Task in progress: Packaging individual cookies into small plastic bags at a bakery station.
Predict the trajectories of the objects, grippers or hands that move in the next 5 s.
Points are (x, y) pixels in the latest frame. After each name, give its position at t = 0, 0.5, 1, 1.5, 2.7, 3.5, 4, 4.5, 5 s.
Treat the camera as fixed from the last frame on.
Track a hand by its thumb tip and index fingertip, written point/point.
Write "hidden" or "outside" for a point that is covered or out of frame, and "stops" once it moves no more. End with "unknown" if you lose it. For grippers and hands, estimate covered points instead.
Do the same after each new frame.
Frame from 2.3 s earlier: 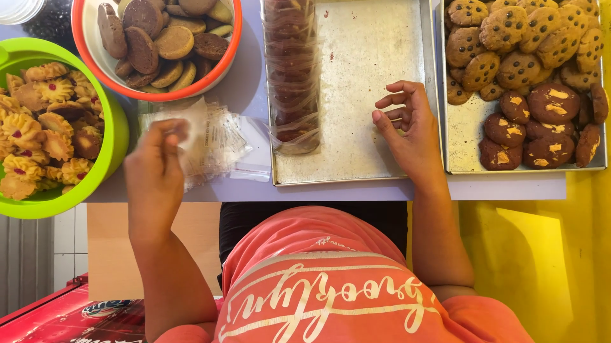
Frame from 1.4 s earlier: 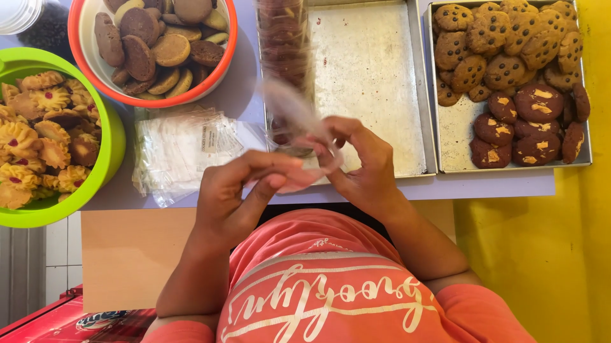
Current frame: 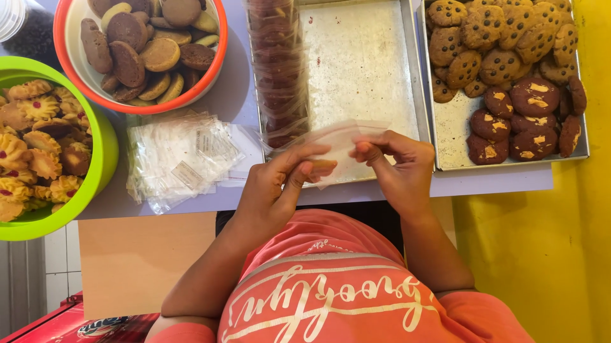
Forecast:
small clear plastic bag: (351, 145) (370, 116) (405, 94) (345, 137) (329, 185) (332, 190) (335, 181) (340, 165) (347, 145)
small clear plastic bag: (327, 157) (270, 146) (209, 154) (202, 159) hidden hidden hidden hidden hidden
left hand: (310, 162)/(331, 148) (248, 160)/(245, 156) (185, 175)/(207, 162) (330, 162)/(323, 115) (333, 151)/(337, 160) (343, 176)/(336, 187) (327, 176)/(327, 177) (338, 173)/(347, 152) (360, 144)/(369, 128)
right hand: (354, 143)/(355, 146) (382, 125)/(381, 129) (413, 105)/(412, 109) (340, 156)/(350, 149) (347, 152)/(353, 149) (348, 158)/(354, 161) (358, 177)/(360, 179) (340, 183)/(333, 180) (388, 144)/(365, 129)

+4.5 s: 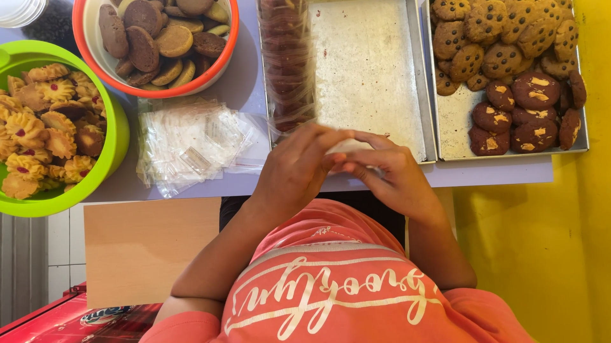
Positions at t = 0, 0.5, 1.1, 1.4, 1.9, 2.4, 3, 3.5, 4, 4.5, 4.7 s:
small clear plastic bag: (346, 148) (352, 128) (374, 116) (375, 114) (350, 106) (340, 102) (337, 100) (338, 99) (334, 101) (345, 109) (347, 113)
dark red cookie with nut pieces: (492, 118) (492, 118) (492, 118) (492, 118) (492, 118) (492, 118) (490, 114) (485, 117) (491, 129) (428, 98) (394, 90)
left hand: (344, 154)/(352, 134) (365, 127)/(374, 111) (367, 133)/(377, 91) (368, 133)/(378, 100) (335, 121)/(349, 94) (328, 113)/(340, 86) (324, 110)/(336, 83) (322, 108)/(336, 82) (317, 109)/(332, 83) (328, 114)/(344, 88) (329, 116)/(347, 89)
right hand: (345, 166)/(338, 163) (392, 126)/(370, 113) (385, 129)/(352, 131) (390, 131)/(360, 128) (479, 105)/(520, 90) (470, 117)/(522, 102) (468, 120)/(526, 107) (469, 128)/(520, 104) (478, 149)/(524, 111) (414, 147)/(487, 84) (383, 140)/(447, 81)

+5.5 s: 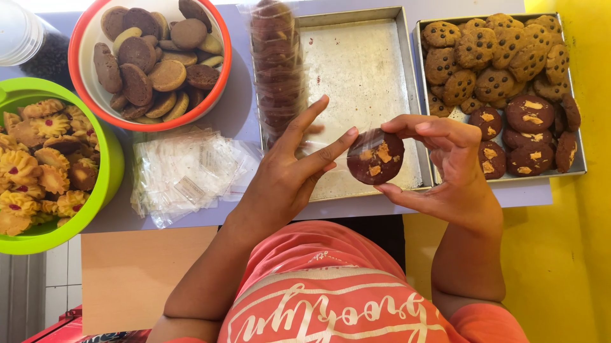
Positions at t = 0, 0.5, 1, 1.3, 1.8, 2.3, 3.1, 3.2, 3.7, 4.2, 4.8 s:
small clear plastic bag: (351, 152) (346, 150) (349, 152) (349, 155) (346, 154) (347, 162) (344, 154) (349, 149) (310, 169) (294, 180) (289, 177)
dark red cookie with nut pieces: (375, 156) (373, 159) (367, 155) (358, 157) (344, 153) (342, 161) (336, 155) (336, 150) (303, 176) (294, 177) (289, 174)
left hand: (327, 159)/(352, 135) (326, 160)/(319, 107) (330, 166)/(297, 96) (342, 172)/(309, 99) (333, 170)/(299, 103) (340, 181)/(298, 106) (342, 165)/(309, 102) (344, 163)/(311, 101) (314, 191)/(309, 169) (280, 181)/(284, 179) (222, 169)/(210, 157)
right hand: (379, 188)/(424, 133) (379, 192)/(425, 134) (373, 188)/(428, 126) (362, 191)/(417, 123) (387, 155)/(384, 142) (371, 170)/(377, 148) (393, 161)/(356, 134) (358, 157)/(353, 127) (324, 185)/(333, 147) (306, 187)/(306, 176) (305, 188)/(314, 161)

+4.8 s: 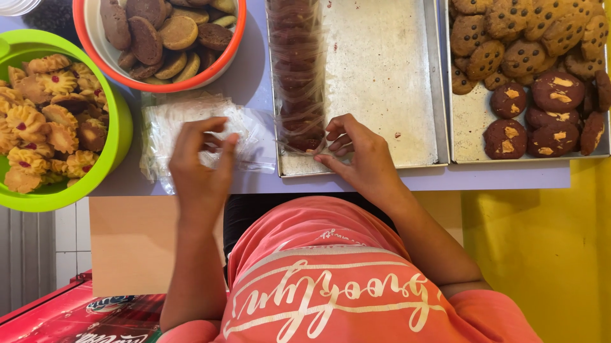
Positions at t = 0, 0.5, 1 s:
small clear plastic bag: (304, 147) (307, 170) (299, 160)
dark red cookie with nut pieces: (304, 144) (307, 160) (300, 159)
left hand: (236, 134)/(224, 120) (230, 156)/(199, 120) (213, 147)/(209, 134)
right hand: (320, 159)/(330, 131) (322, 178)/(322, 139) (311, 173)/(308, 158)

